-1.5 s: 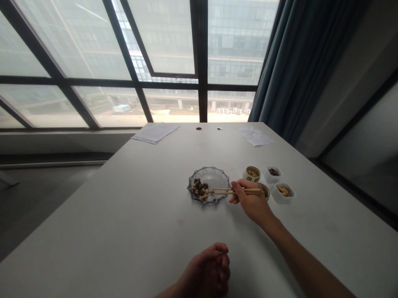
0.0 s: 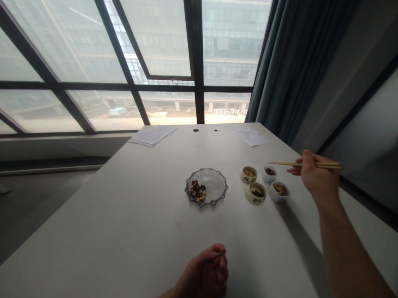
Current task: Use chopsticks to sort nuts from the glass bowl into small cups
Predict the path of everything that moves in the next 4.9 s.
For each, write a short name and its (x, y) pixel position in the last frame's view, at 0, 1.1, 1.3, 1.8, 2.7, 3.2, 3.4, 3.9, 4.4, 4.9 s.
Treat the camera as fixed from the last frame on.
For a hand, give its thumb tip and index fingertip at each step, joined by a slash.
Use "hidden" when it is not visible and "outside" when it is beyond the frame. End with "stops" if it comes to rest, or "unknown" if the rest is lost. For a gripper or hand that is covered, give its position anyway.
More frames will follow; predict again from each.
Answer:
pair of wooden chopsticks: (305, 165) (231, 194) (232, 193) (236, 190) (247, 184) (282, 168) (274, 170) (231, 192) stops
small pale nut: hidden hidden hidden (210, 192) (216, 183) hidden hidden hidden hidden hidden
right hand: (301, 150)/(297, 161) (226, 184)/(224, 193) (227, 183)/(225, 192) (233, 179)/(230, 188) (242, 171)/(239, 181) (276, 155)/(274, 165) (268, 157)/(265, 166) (227, 184)/(225, 192) (229, 183)/(227, 190) (230, 183)/(226, 187)

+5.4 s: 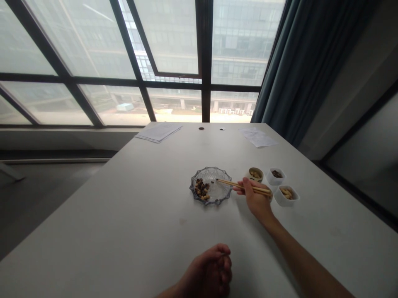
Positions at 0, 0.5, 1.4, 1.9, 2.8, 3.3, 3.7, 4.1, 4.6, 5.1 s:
pair of wooden chopsticks: (244, 187) (306, 182) (292, 185) (254, 185) (244, 187) (314, 179) (304, 181) (295, 187) (293, 189) (285, 191)
small dark nut: (217, 180) (262, 186) hidden hidden hidden hidden hidden hidden hidden hidden
small dark nut: (212, 182) (212, 182) (212, 182) (212, 182) (216, 181) (259, 179) (260, 186) hidden hidden hidden
right hand: (243, 177)/(238, 183) (293, 167)/(291, 177) (277, 176)/(276, 184) (247, 176)/(241, 181) (242, 177)/(238, 183) (298, 164)/(295, 172) (291, 167)/(289, 177) (282, 186)/(281, 188) (282, 189)/(280, 191) (274, 188)/(268, 191)

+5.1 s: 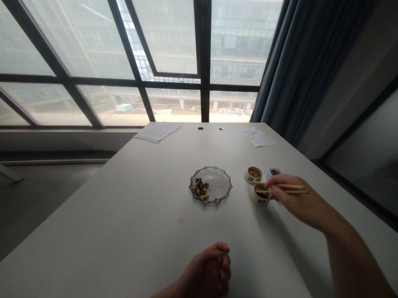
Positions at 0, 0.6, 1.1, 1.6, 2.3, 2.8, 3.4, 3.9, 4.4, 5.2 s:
pair of wooden chopsticks: (283, 190) (267, 184) (231, 194) (236, 192) (249, 187) (322, 168) (295, 169) (230, 192) (230, 191) (237, 188)
small reddish-brown nut: hidden hidden hidden (209, 186) (216, 179) (273, 160) hidden hidden hidden hidden
right hand: (272, 187)/(266, 190) (257, 175)/(251, 180) (229, 189)/(225, 196) (232, 185)/(230, 191) (249, 177)/(243, 189) (319, 152)/(308, 162) (290, 156)/(282, 165) (228, 187)/(224, 191) (226, 187)/(222, 189) (234, 180)/(229, 184)

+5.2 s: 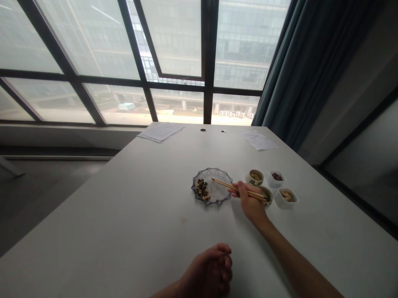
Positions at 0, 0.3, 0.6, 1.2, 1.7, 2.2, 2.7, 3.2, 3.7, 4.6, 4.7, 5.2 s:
pair of wooden chopsticks: (239, 190) (301, 173) (313, 176) (243, 188) (228, 190) (231, 189) (233, 189) (239, 190) (241, 189) stops
small reddish-brown nut: (213, 179) (261, 160) hidden hidden hidden hidden hidden hidden hidden hidden hidden hidden
right hand: (237, 182)/(231, 186) (295, 160)/(288, 167) (306, 162)/(302, 172) (242, 181)/(235, 184) (224, 185)/(220, 188) (230, 183)/(226, 189) (232, 181)/(228, 188) (241, 182)/(236, 190) (246, 180)/(238, 188) stops

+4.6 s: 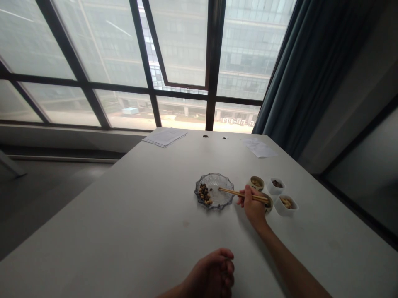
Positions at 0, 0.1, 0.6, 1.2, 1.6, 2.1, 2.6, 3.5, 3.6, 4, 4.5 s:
pair of wooden chopsticks: (244, 195) (244, 195) (246, 194) (246, 194) (247, 195) (302, 203) (315, 235) (310, 230) (310, 231) (306, 228) (294, 232)
right hand: (245, 185)/(240, 194) (244, 184)/(240, 192) (246, 183)/(242, 192) (244, 185)/(241, 191) (246, 184)/(243, 192) (303, 189)/(292, 194) (321, 225)/(308, 227) (311, 229)/(309, 228) (316, 228)/(310, 226) (314, 227)/(309, 226) (304, 231)/(297, 230)

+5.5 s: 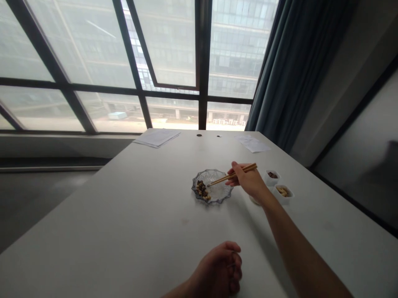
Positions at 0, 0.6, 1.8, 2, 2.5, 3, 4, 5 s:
pair of wooden chopsticks: (233, 175) (229, 186) (282, 163) (288, 164) (281, 164) (242, 181) (230, 189) (231, 187)
small pale nut: hidden (208, 191) (248, 167) hidden hidden hidden hidden hidden
right hand: (229, 162)/(229, 175) (224, 176)/(223, 189) (280, 149)/(276, 161) (284, 152)/(283, 161) (278, 151)/(274, 162) (236, 169)/(234, 182) (225, 177)/(225, 190) (226, 174)/(226, 188)

